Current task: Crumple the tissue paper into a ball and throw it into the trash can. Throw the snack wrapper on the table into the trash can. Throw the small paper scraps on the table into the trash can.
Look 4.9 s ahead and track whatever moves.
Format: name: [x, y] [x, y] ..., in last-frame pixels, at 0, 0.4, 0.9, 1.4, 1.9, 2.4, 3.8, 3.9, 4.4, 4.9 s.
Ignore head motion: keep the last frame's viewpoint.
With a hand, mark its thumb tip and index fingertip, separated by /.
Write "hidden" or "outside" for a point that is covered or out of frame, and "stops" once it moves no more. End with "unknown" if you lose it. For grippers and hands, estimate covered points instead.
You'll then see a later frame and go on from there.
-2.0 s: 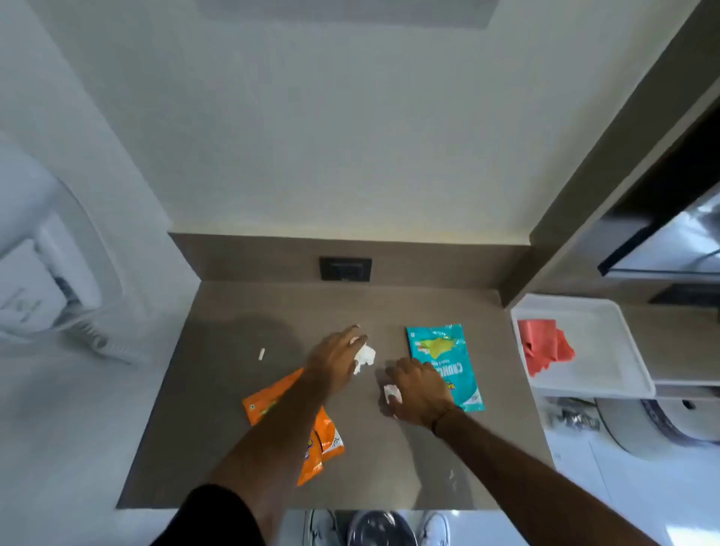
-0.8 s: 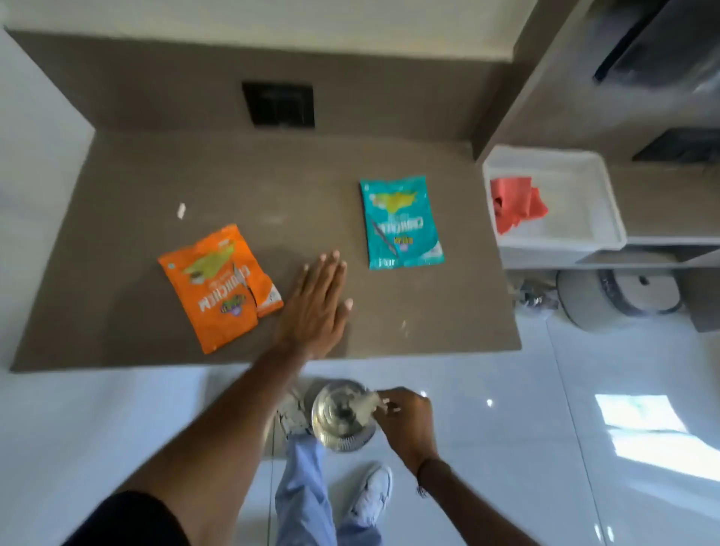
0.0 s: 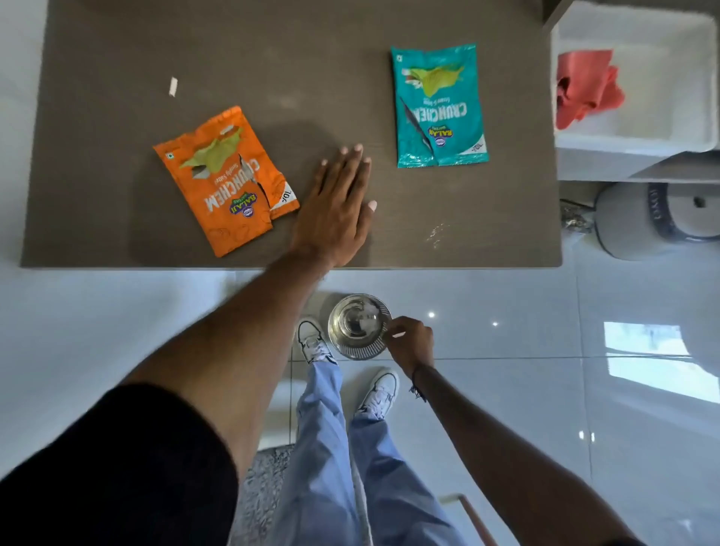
orange snack wrapper: [225, 180] [221, 162] [248, 184] [411, 119] [423, 134] [385, 168] [378, 330] [379, 334] [347, 334] [347, 334]
teal snack wrapper: [439, 107] [439, 107] [439, 107] [439, 107] [439, 107] [429, 192] [385, 325] [384, 329] [362, 326] [362, 326]
left hand: [369, 202]/[360, 160] [256, 194]/[252, 172] [218, 173]/[209, 169] [398, 88]/[393, 85] [429, 92]/[420, 87] [405, 115]/[403, 102] [315, 196]/[307, 156] [315, 196]/[308, 156] [315, 203]/[303, 164] [292, 200]/[267, 153]
right hand: [392, 335]/[384, 331] [356, 235]/[342, 233] [267, 172]/[267, 165] [446, 100]/[443, 95] [477, 88]/[468, 94] [455, 55]/[442, 58] [390, 327]/[388, 327] [394, 334]/[389, 333] [384, 297]/[376, 293] [236, 62]/[226, 58]

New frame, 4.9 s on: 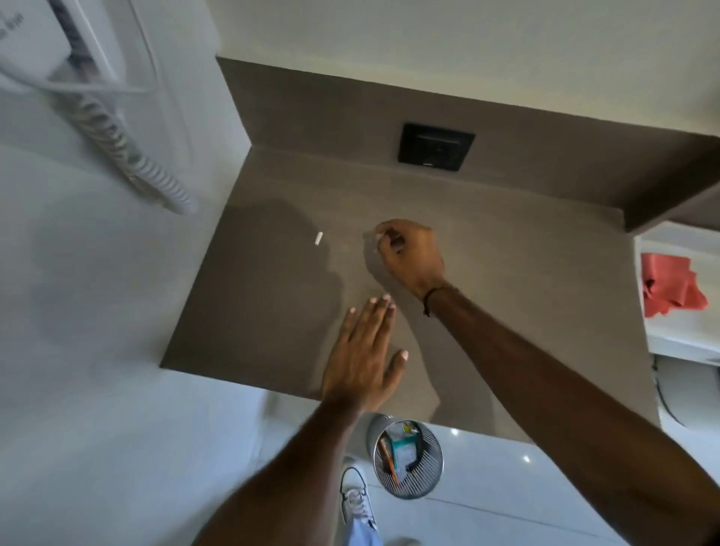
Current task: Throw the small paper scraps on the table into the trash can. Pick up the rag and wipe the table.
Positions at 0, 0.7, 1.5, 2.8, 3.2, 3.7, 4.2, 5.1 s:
small white paper scrap: [318, 238] [405, 246] hidden hidden hidden hidden hidden hidden
red rag: [671, 284] [671, 284] [671, 284] [648, 285] [619, 300] [580, 326] [571, 345] [575, 342]
left hand: [400, 348]/[384, 302] [398, 346]/[384, 302] [397, 347]/[386, 305] [673, 272]/[675, 256] [653, 278]/[671, 255] [641, 292]/[640, 280] [563, 373]/[572, 364] [388, 478]/[377, 465]
right hand: [384, 240]/[374, 233] [410, 245]/[405, 243] [451, 501]/[452, 489] [718, 290]/outside [672, 282]/[672, 277] [647, 306]/[637, 303] [638, 404]/[653, 395] [438, 489]/[447, 486]

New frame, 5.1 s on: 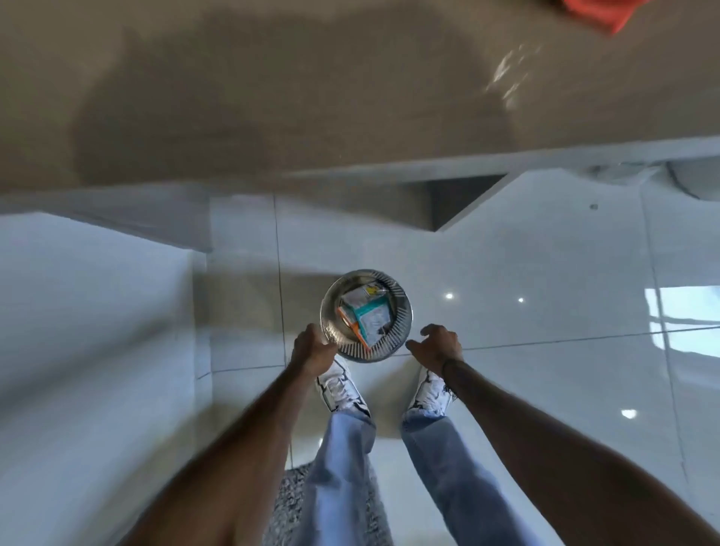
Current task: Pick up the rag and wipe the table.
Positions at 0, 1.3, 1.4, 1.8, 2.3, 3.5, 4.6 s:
red rag: [604, 11] [604, 11] [604, 11] outside [440, 149] [538, 18] [538, 18]
round metal trash can: [366, 315] [381, 330] [377, 311] [367, 296] [367, 301] [371, 323] [366, 318]
left hand: [338, 346]/[325, 336] [288, 367]/[302, 355] [288, 346]/[290, 341] [302, 306]/[286, 305] [286, 309]/[286, 285] [284, 353]/[297, 310] [307, 365]/[317, 334]
right hand: [406, 340]/[419, 334] [711, 29]/[676, 27] outside outside [428, 167]/[419, 70] [463, 323]/[443, 303] [442, 321]/[429, 310]

